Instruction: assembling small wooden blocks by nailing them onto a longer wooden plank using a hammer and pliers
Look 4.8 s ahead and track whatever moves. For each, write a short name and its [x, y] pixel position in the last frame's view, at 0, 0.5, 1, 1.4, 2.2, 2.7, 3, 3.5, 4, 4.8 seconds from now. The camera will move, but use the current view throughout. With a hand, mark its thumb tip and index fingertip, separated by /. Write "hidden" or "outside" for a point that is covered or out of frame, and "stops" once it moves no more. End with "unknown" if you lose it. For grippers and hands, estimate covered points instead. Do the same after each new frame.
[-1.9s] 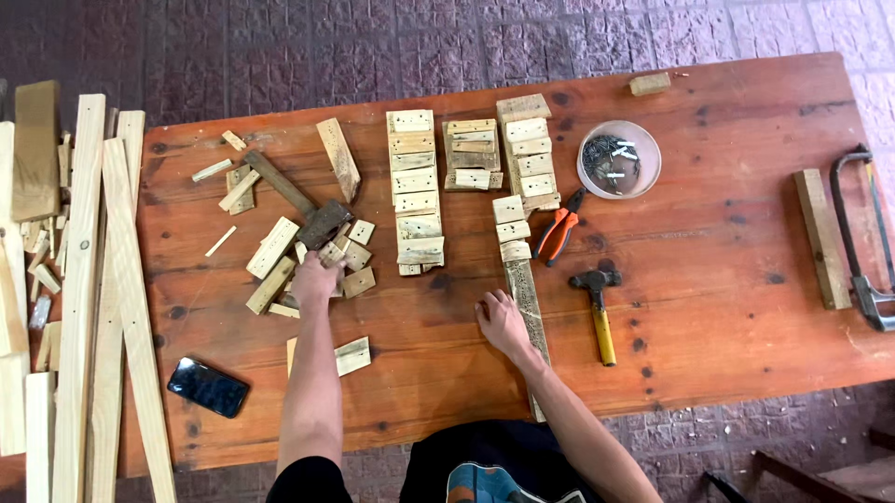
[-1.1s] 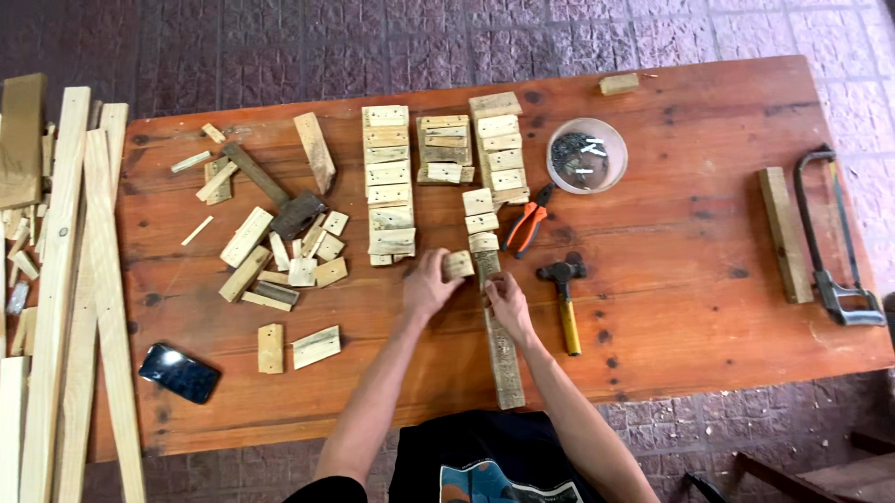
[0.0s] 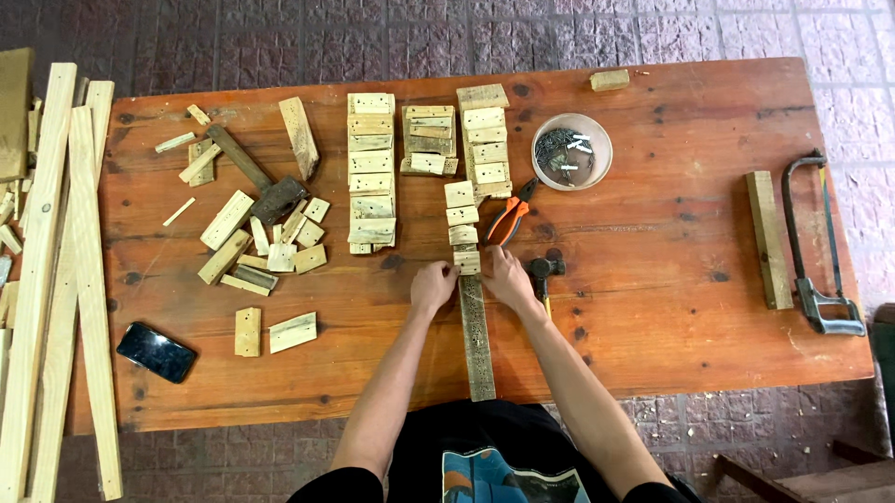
left hand: [458, 271]/[453, 274] [457, 261]/[450, 267] [456, 259]/[450, 266] [456, 259]/[448, 267] [518, 197]/[511, 208] [525, 192]/[520, 205] stops
right hand: [479, 274]/[487, 252] [479, 269]/[481, 251] [478, 268]/[478, 250] [478, 268]/[478, 250] [563, 172]/[562, 168] [547, 171]/[542, 167] [544, 169]/[542, 167] [548, 166]/[544, 162] [538, 172]/[537, 166] [539, 171]/[537, 166]

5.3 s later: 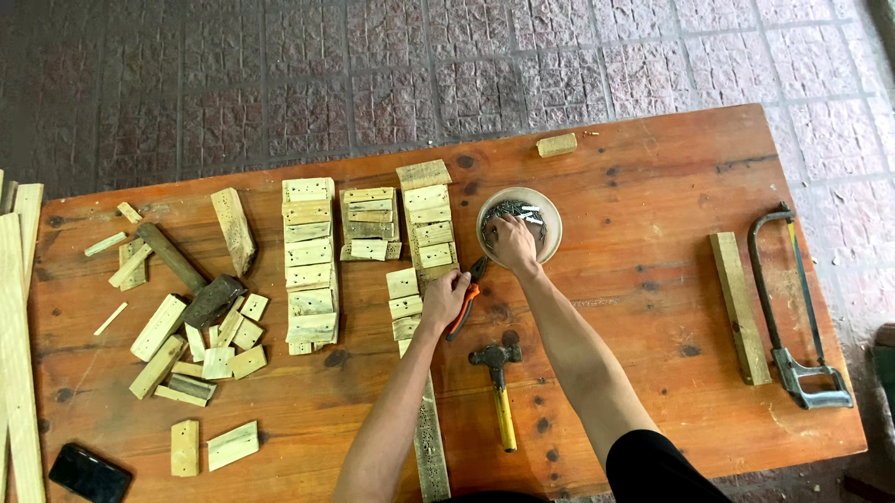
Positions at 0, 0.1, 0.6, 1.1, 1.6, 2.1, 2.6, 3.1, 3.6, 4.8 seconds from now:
small pale wooden block: [404, 347] [404, 347] [404, 347] [404, 347] [412, 357] [413, 356] [413, 361] [414, 361] [414, 361] [419, 348]
yellow-handled hammer: [501, 387] [501, 387] [501, 387] [501, 387] [496, 387] [495, 376] [435, 375] stops
small metal nail: hidden hidden [476, 273] [427, 329] [406, 347] [409, 347] [408, 350] hidden hidden hidden
left hand: [469, 275]/[467, 286] [469, 275]/[468, 286] [469, 284]/[471, 273] [429, 332]/[429, 325] [406, 353]/[407, 348] [409, 352]/[409, 349] stops
right hand: [494, 236]/[488, 233] [495, 235]/[494, 234] [484, 276]/[481, 275] [456, 334]/[457, 325] [483, 386]/[507, 378] [488, 377]/[499, 367] [425, 357]/[432, 346] [422, 357]/[430, 352] [422, 358]/[429, 355] [427, 359]/[435, 346]

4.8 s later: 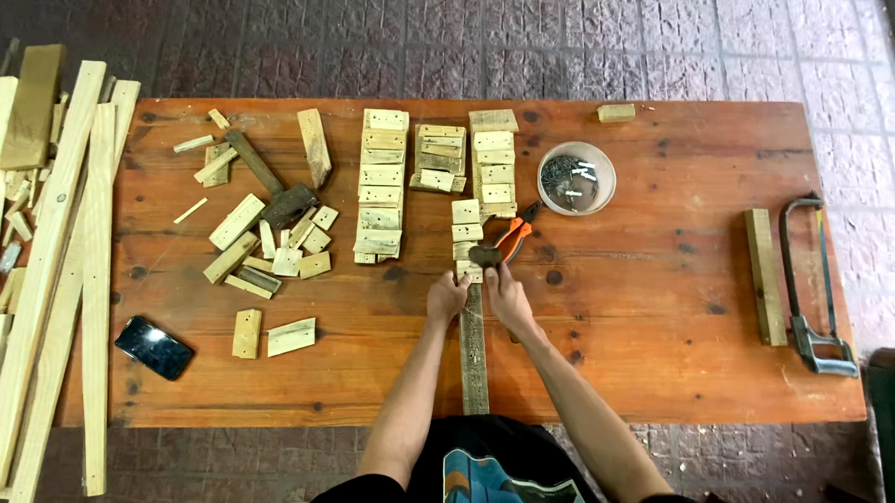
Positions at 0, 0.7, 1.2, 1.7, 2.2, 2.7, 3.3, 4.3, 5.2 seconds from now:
small tan wooden block: [316, 240] [316, 240] [316, 240] [316, 240] [316, 240] [316, 240] [316, 240] [326, 246] [458, 295]
yellow-handled hammer: [495, 284] [495, 282] [515, 295] [533, 314] [535, 315] [525, 317] stops
left hand: [469, 275]/[454, 279] [474, 274]/[460, 280] [469, 277]/[457, 288] [470, 282]/[459, 292] [442, 290]/[438, 299] [377, 272]/[377, 278] [299, 259]/[298, 252] [311, 258]/[314, 249] [453, 312]/[446, 282]
right hand: [487, 271]/[491, 266] [489, 270]/[489, 268] [504, 287]/[508, 289] [523, 319]/[534, 311] [524, 313]/[538, 308] [424, 272]/[430, 268] [331, 256]/[343, 251] [337, 255]/[342, 254] [470, 293]/[476, 280]

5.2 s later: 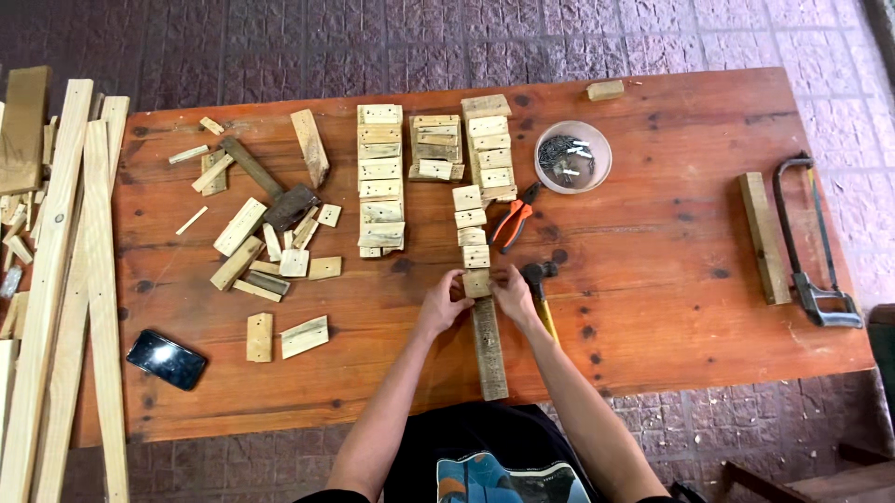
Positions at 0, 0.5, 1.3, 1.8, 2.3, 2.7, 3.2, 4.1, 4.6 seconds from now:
small tan wooden block: [477, 284] [478, 280] [483, 259] hidden hidden hidden hidden hidden hidden
left hand: [474, 301]/[464, 272] [477, 296]/[465, 278] [494, 257]/[483, 252] [533, 212]/[530, 211] [535, 202]/[533, 205] [535, 203]/[532, 206] [533, 205]/[531, 208] [531, 209]/[528, 212] [528, 211]/[525, 214]
right hand: [488, 281]/[493, 268] [486, 289]/[493, 272] [539, 256]/[541, 249] [579, 189]/[578, 186] [561, 184]/[561, 181] [545, 181]/[543, 175] [542, 177]/[541, 170] [556, 174]/[551, 171] [564, 170]/[558, 159]

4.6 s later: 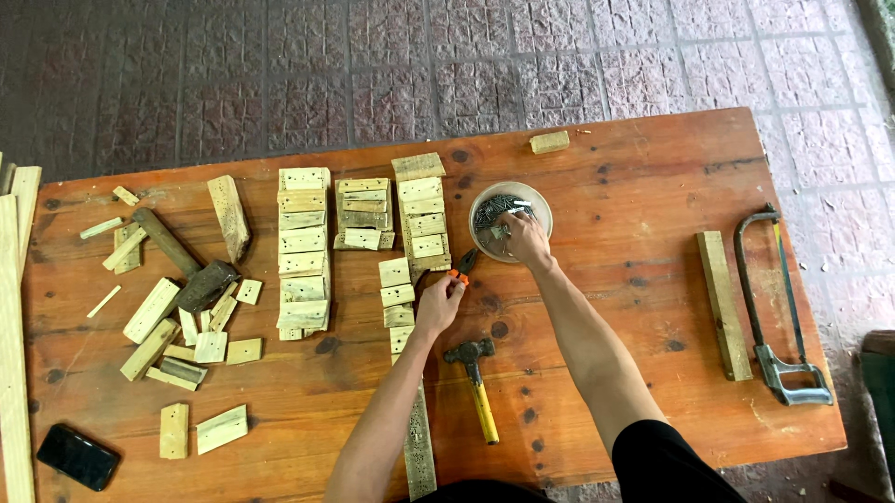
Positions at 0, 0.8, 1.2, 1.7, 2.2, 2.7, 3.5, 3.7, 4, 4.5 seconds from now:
yellow-handled hammer: [478, 383] [478, 383] [478, 383] [478, 383] [478, 383] [478, 383] [483, 387] [485, 382] [487, 376] [450, 390]
small metal nail: hidden hidden [483, 268] [445, 326] [424, 349] [407, 371] stops
left hand: [462, 287]/[461, 287] [459, 285]/[460, 286] [454, 283]/[455, 279] [430, 341]/[433, 334] [427, 362]/[425, 352] [410, 377]/[410, 369] [409, 379]/[407, 375] stops
right hand: [505, 235]/[498, 223] [501, 225]/[501, 221] [482, 269]/[482, 262] [445, 326]/[450, 312] [429, 352]/[429, 338] [417, 374]/[417, 362] [471, 387]/[475, 384] [472, 387]/[489, 385] [470, 389]/[487, 382] [441, 388]/[446, 396]

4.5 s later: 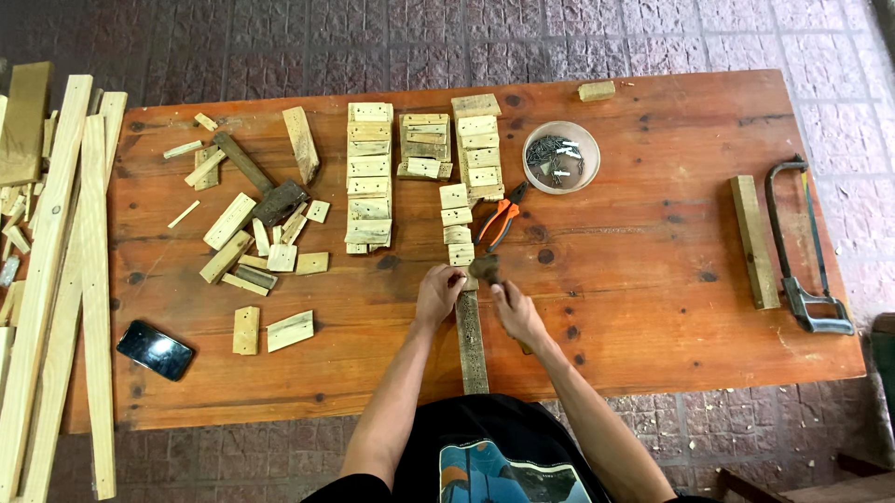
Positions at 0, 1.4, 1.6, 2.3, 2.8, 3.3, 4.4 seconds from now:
yellow-handled hammer: [501, 295] [491, 297] [491, 296] [486, 296] [487, 293] [500, 294] [541, 280]
left hand: [466, 282]/[464, 280] [465, 288]/[455, 277] [466, 289]/[455, 278] [466, 288]/[455, 278] [467, 288]/[455, 278] [466, 288]/[455, 278] [515, 251]/[508, 253]
right hand: [496, 286]/[497, 299] [481, 287]/[489, 297] [488, 291]/[494, 292] [485, 290]/[489, 291] [483, 289]/[484, 296] [492, 291]/[499, 302] [537, 298]/[542, 280]

